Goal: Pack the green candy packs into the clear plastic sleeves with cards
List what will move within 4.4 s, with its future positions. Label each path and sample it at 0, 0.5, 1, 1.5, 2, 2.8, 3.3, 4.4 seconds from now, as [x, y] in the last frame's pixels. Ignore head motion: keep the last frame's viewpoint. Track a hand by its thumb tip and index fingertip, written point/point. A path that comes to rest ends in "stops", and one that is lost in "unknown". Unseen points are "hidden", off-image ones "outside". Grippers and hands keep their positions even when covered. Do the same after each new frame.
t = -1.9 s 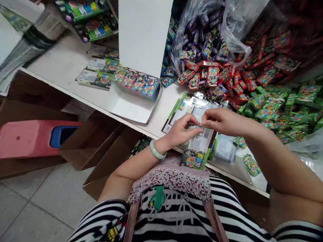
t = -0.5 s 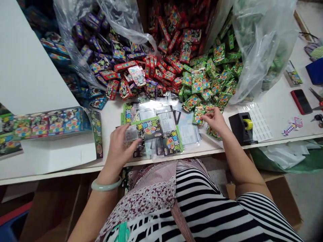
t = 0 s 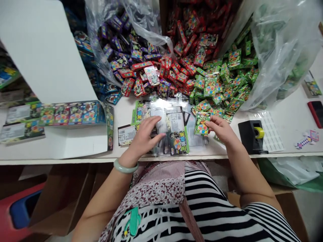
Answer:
green and black printed card sleeve: [129, 134] [129, 134] [129, 134] [141, 131] [140, 135] [152, 133] [156, 125] [152, 132]
green candy pack: [202, 123] [172, 135] [168, 152] [161, 123] [162, 130] hidden hidden hidden
left hand: [165, 134]/[162, 119] [162, 137]/[168, 131] [158, 153]/[163, 147] [145, 143]/[142, 120] [147, 147]/[138, 121] [157, 147]/[150, 122] [162, 131]/[159, 114] [216, 124]/[218, 124]
right hand: [203, 122]/[209, 125] [177, 149]/[170, 131] [171, 167]/[160, 148] [163, 133]/[158, 119] [167, 139]/[158, 128] [166, 138]/[161, 126] [236, 133]/[233, 131] [244, 145]/[240, 149]

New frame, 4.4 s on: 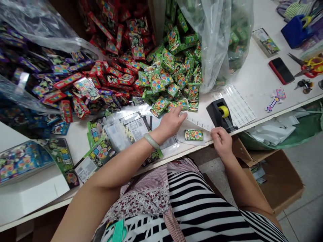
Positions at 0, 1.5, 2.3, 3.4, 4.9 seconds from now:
white sticker strip: [198, 123] [195, 122] [193, 120] [190, 122] [188, 122]
left hand: [181, 118]/[185, 116] [184, 120]/[181, 119] [187, 120]/[182, 117] [187, 121]/[184, 120] [189, 124]/[185, 122]
right hand: [211, 131]/[210, 135] [206, 123]/[207, 123] [206, 119]/[209, 123] [198, 122]/[203, 125] [192, 123]/[196, 124]

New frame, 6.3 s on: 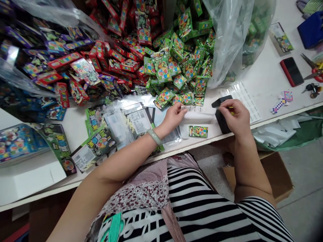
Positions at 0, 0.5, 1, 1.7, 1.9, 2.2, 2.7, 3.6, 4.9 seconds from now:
green and black printed card sleeve: [94, 148] [94, 148] [95, 146] [70, 159] [69, 166] [69, 156] [94, 139] [125, 140] [122, 140]
white sticker strip: [199, 112] [201, 120] [174, 151] stops
green candy pack: hidden hidden hidden hidden hidden hidden [160, 102] [132, 158] [133, 158]
left hand: [186, 111]/[183, 112] [175, 118]/[179, 102] [108, 162]/[83, 138] [94, 169]/[44, 151] [99, 173]/[32, 157] [98, 166]/[39, 145] [111, 151]/[78, 128] [128, 150]/[129, 131] [129, 154]/[133, 143]
right hand: [222, 107]/[222, 108] [220, 107]/[224, 106] [168, 126]/[171, 121] [112, 151]/[103, 128] [85, 181]/[70, 143] [129, 139]/[119, 108] [167, 105]/[152, 96] [114, 163]/[105, 149] [106, 172]/[119, 151]

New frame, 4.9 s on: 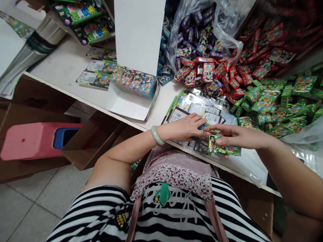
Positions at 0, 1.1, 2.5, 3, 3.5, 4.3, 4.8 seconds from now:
green and black printed card sleeve: [200, 125] [198, 128] [193, 117] [189, 116] [192, 121] [195, 119] [189, 112]
green candy pack: [224, 146] [218, 144] [221, 121] [225, 120] [225, 126] hidden hidden
left hand: [193, 138]/[207, 133] [193, 138]/[204, 134] [189, 128]/[198, 105] [184, 128]/[191, 105] [186, 132]/[195, 111] [190, 132]/[197, 108] [186, 124]/[190, 101]
right hand: [213, 142]/[201, 132] [209, 143]/[199, 128] [224, 121]/[224, 115] [228, 126]/[226, 113] [228, 121]/[228, 113] [212, 118]/[214, 112] [233, 88]/[235, 80]

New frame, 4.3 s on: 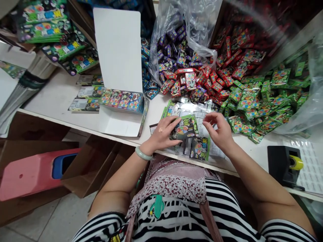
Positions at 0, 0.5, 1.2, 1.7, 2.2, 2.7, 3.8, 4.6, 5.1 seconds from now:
green and black printed card sleeve: [184, 128] [178, 121] [172, 122] [172, 124] [178, 128] [182, 131] [177, 125] [172, 122] [175, 125]
red candy pack: hidden [215, 91] [205, 113] [201, 126] [197, 126] [196, 129] hidden hidden hidden
purple candy pack: hidden hidden hidden hidden [195, 94] [195, 94] [198, 93] [201, 117] [202, 120]
left hand: [182, 140]/[183, 117] [177, 134]/[176, 112] [173, 133]/[171, 112] [173, 136]/[171, 115] [179, 140]/[180, 119] [180, 143]/[182, 122] [177, 137]/[175, 115] [174, 134]/[169, 112] [176, 139]/[174, 116]
right hand: [199, 124]/[201, 118] [216, 91]/[218, 83] [208, 114]/[211, 108] [203, 138]/[198, 119] [198, 136]/[191, 117] [196, 134]/[191, 120] [197, 100]/[204, 84] [196, 111]/[200, 105] [205, 129]/[195, 111]

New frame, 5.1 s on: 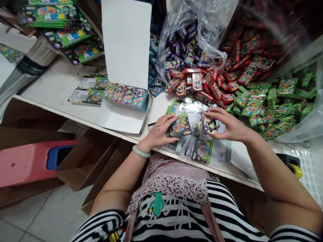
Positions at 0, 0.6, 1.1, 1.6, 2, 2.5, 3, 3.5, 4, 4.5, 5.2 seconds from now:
green and black printed card sleeve: [179, 126] [185, 128] [173, 125] [170, 122] [172, 123] [173, 123] [174, 125] [176, 125] [178, 126] [165, 121] [185, 151]
purple candy pack: [208, 124] [195, 126] hidden hidden hidden hidden hidden hidden hidden hidden hidden
left hand: [178, 140]/[179, 117] [184, 141]/[184, 118] [175, 139]/[170, 116] [173, 136]/[167, 114] [175, 136]/[169, 114] [175, 136]/[171, 115] [176, 136]/[173, 115] [177, 138]/[173, 115] [179, 138]/[176, 117] [159, 119]/[161, 111] [181, 144]/[180, 137]
right hand: [209, 132]/[201, 113] [194, 140]/[191, 113] [185, 119]/[178, 107] [182, 117]/[177, 105] [185, 111]/[185, 97] [184, 115]/[184, 101] [183, 117]/[182, 103] [182, 123]/[184, 107] [184, 123]/[185, 111] [175, 126]/[169, 114] [191, 139]/[191, 137]

